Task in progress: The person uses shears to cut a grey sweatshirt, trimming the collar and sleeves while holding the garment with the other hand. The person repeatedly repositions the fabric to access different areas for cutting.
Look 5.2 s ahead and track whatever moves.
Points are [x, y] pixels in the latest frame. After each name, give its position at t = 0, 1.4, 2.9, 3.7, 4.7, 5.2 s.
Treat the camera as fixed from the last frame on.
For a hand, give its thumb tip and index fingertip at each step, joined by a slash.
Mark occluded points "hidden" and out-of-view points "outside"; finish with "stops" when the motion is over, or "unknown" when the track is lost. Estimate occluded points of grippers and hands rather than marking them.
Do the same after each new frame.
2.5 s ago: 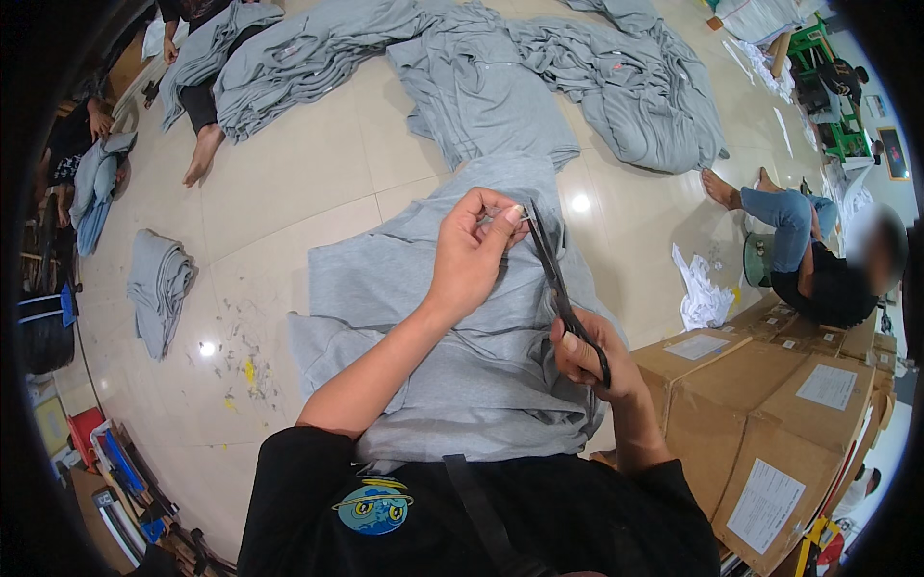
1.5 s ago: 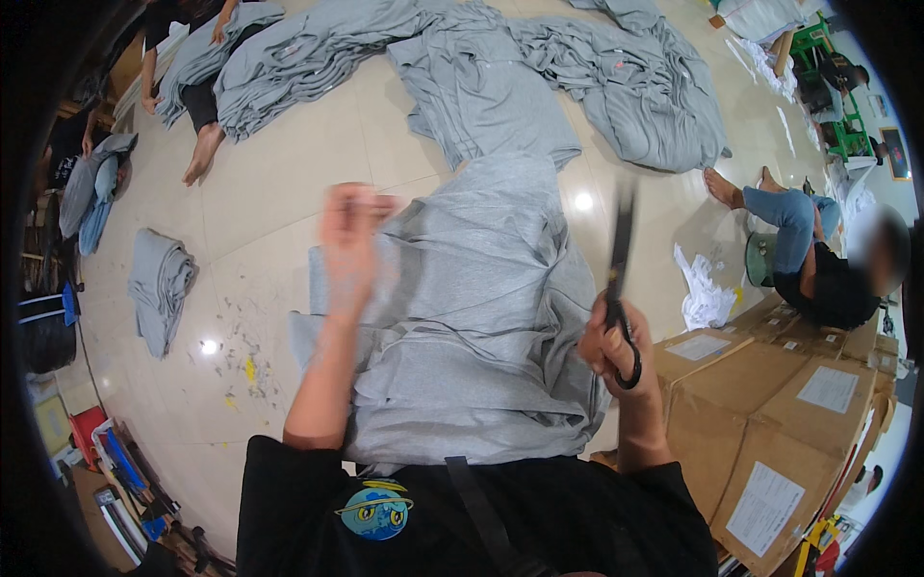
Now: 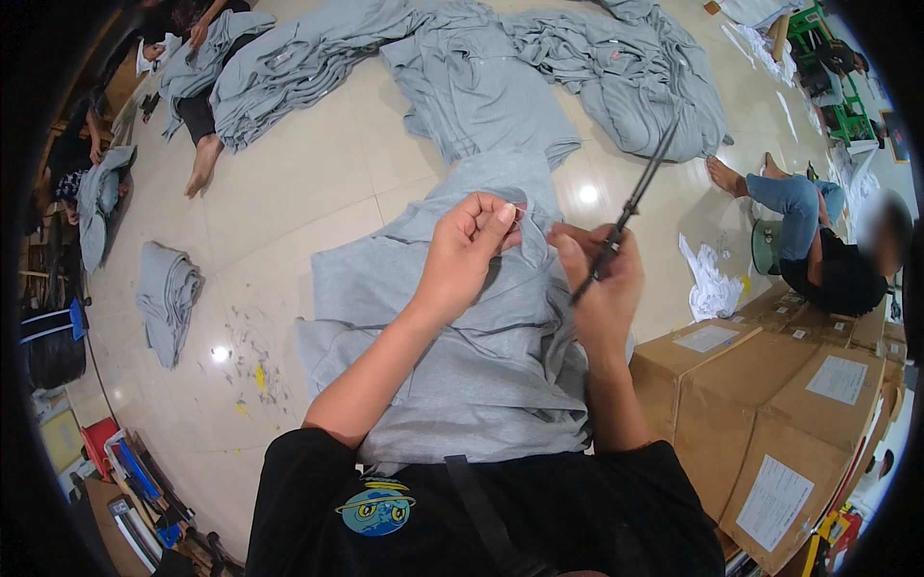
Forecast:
black tailor shears: [627, 216] [558, 302] [632, 222] [588, 217] [588, 187] [589, 192]
left hand: [508, 208]/[518, 216] [528, 220]/[532, 228] [289, 245]/[292, 235] [518, 223]/[515, 227] [518, 247]/[512, 225] [496, 223]/[499, 232]
right hand: [559, 244]/[585, 233] [562, 340]/[550, 356] [566, 250]/[598, 242] [539, 265]/[556, 246] [540, 218]/[556, 214] [544, 223]/[562, 212]

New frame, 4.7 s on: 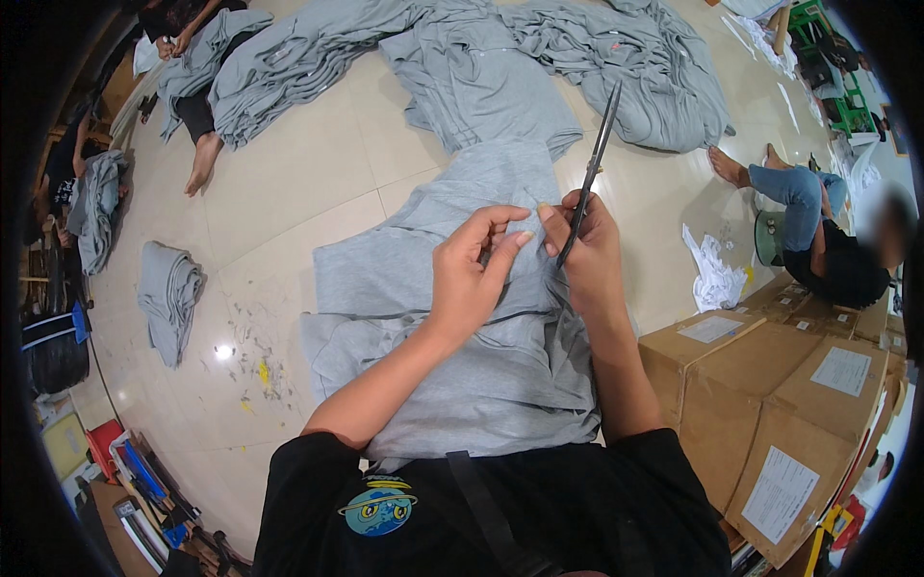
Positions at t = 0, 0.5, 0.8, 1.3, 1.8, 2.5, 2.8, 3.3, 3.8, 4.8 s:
black tailor shears: [591, 176] [591, 181] [619, 235] [641, 246] [576, 189] [583, 188] [580, 277] [529, 292] [529, 288] [529, 282]
grey sweatshirt: [469, 320] [465, 315] [466, 314] [459, 304] [461, 312] stops
left hand: [521, 237]/[515, 215] [498, 214]/[501, 222] [466, 190]/[477, 203] [207, 321]/[201, 325] [505, 241]/[508, 217] [499, 226]/[496, 235] [478, 187]/[491, 209] [483, 184]/[496, 202] [492, 193]/[501, 212] [493, 193]/[505, 209]
right hand: [543, 208]/[559, 203] [547, 212]/[564, 201] [572, 271]/[590, 247] [597, 272]/[608, 255] [530, 233]/[550, 227] [540, 227]/[557, 215] [592, 315]/[551, 305] [550, 331]/[515, 345] [550, 325]/[514, 340] [551, 315]/[513, 332]

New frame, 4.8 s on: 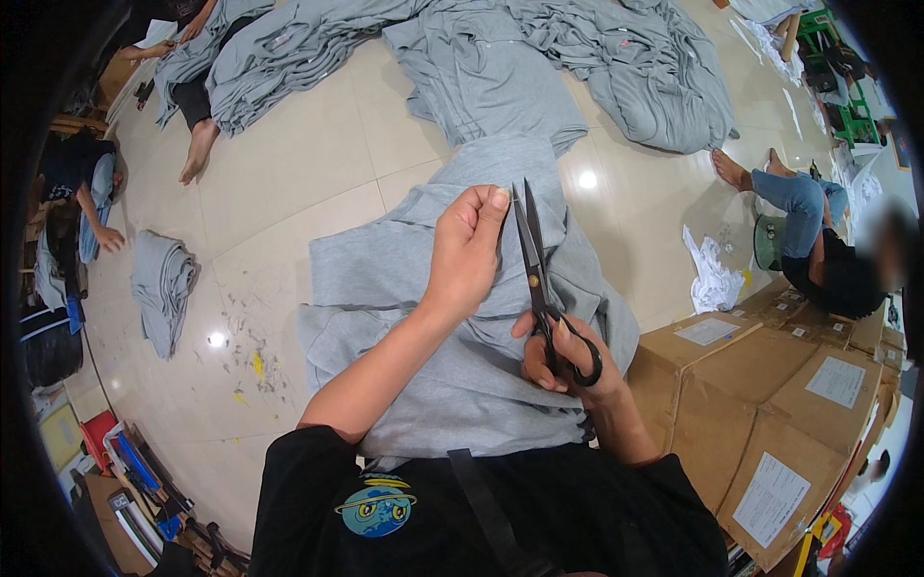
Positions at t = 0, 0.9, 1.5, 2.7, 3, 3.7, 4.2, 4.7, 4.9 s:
black tailor shears: [536, 284] [547, 278] [539, 280] [671, 202] [637, 175] [665, 151] [673, 171] [679, 165] [682, 170]
grey sweatshirt: [469, 317] [428, 310] [451, 312] [452, 299] [443, 311] [426, 317] stops
left hand: [501, 191]/[512, 207] [517, 216]/[525, 226] [511, 218]/[519, 234] [325, 249]/[317, 239] [308, 259]/[299, 248] [312, 293]/[304, 285] [283, 302]/[282, 291] [283, 303]/[284, 287] [285, 302]/[288, 287]
right hand: [557, 320]/[517, 335] [591, 301]/[532, 330] [572, 309]/[522, 334] [609, 223]/[630, 205] [586, 206]/[612, 197] [616, 183]/[633, 174] [617, 204]/[643, 195] [633, 192]/[651, 193] [639, 188]/[653, 188]

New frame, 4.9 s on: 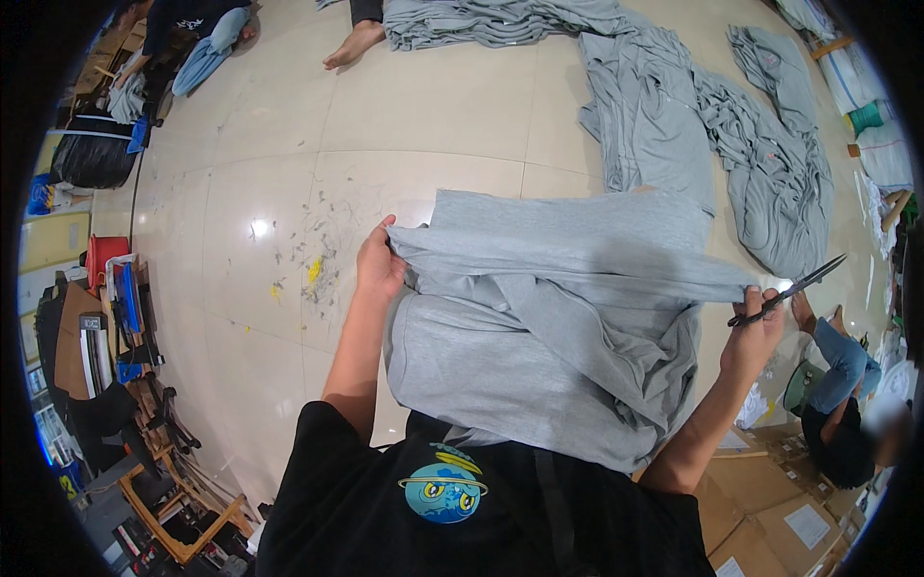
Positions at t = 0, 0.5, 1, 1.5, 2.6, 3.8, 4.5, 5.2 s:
black tailor shears: [788, 291] [764, 276] [772, 276] [769, 329] [752, 415] [530, 171] [482, 192] [475, 195]
grey sweatshirt: [549, 314] [548, 315] [569, 306] [580, 324] [566, 334] [541, 325] [528, 325] [526, 327]
left hand: [388, 227]/[396, 214] [390, 225]/[407, 227] [362, 222]/[380, 225] [356, 269]/[361, 260] [630, 456]/[638, 442] [471, 235]/[467, 220] [436, 230]/[415, 231] [454, 235]/[456, 239]
right hand: [752, 289]/[761, 294] [745, 271]/[741, 275] [746, 281]/[741, 283] [753, 336]/[745, 328] [727, 418]/[729, 419] [530, 217]/[545, 194] [470, 242]/[483, 224] [467, 242]/[480, 226]

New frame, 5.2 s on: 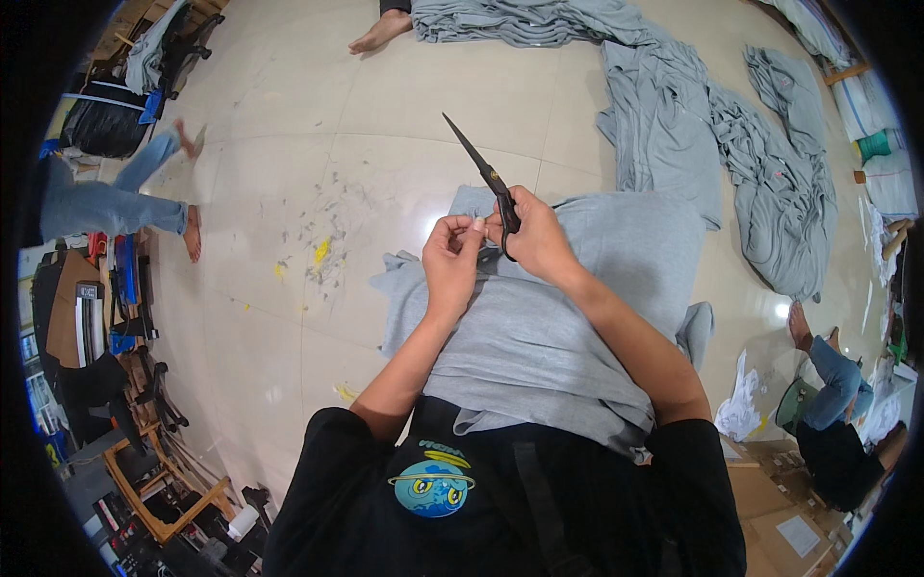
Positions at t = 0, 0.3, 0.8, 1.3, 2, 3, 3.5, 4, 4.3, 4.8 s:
black tailor shears: [497, 183] [506, 169] [496, 148] [492, 156] [523, 188] [513, 237] [540, 239] [518, 245] [512, 240] [499, 234]
left hand: [473, 220]/[473, 226] [450, 216]/[453, 219] [461, 228]/[459, 204] [471, 230]/[469, 226] [439, 206]/[444, 214] [452, 216]/[446, 210] [453, 216]/[451, 220] [442, 213]/[443, 218] stops
right hand: [484, 228]/[499, 214] [493, 215]/[508, 202] [477, 197]/[488, 179] [475, 205]/[482, 189] [515, 245]/[535, 209] [544, 291]/[544, 251] [565, 291]/[570, 248] [551, 295]/[547, 253] [546, 293]/[542, 251] [533, 285]/[530, 244]

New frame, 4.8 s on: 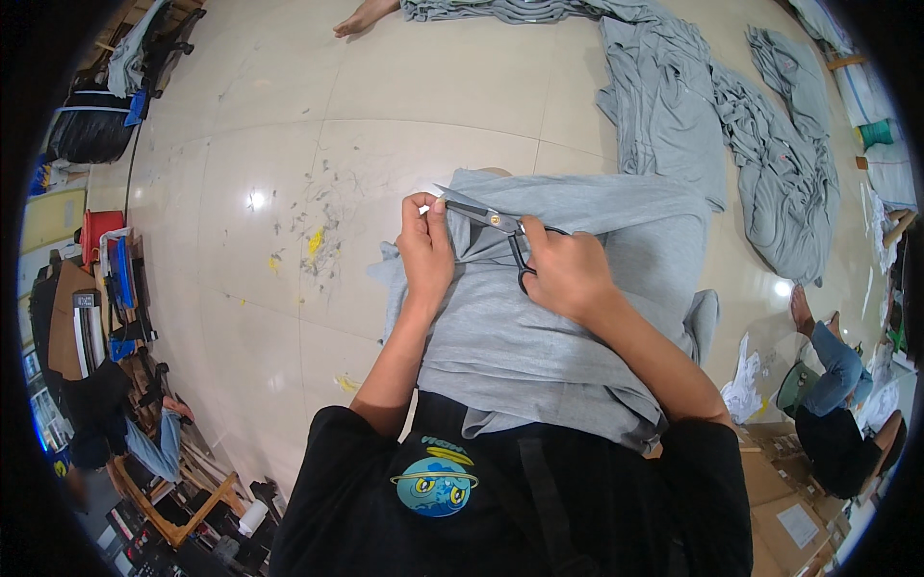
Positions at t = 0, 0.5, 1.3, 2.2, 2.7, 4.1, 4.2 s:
black tailor shears: [498, 221] [491, 221] [526, 207] [500, 224] [497, 223] [528, 173] [529, 171]
left hand: [437, 202]/[438, 208] [439, 206]/[442, 212] [446, 203]/[444, 204] [440, 203]/[440, 211] [446, 204]/[445, 213] [466, 190]/[462, 192] [468, 189]/[464, 190]
right hand: [535, 273]/[530, 231] [530, 266]/[527, 236] [551, 257]/[550, 218] [539, 272]/[533, 237] [539, 269]/[536, 241] [508, 204]/[512, 199] [509, 202]/[515, 198]

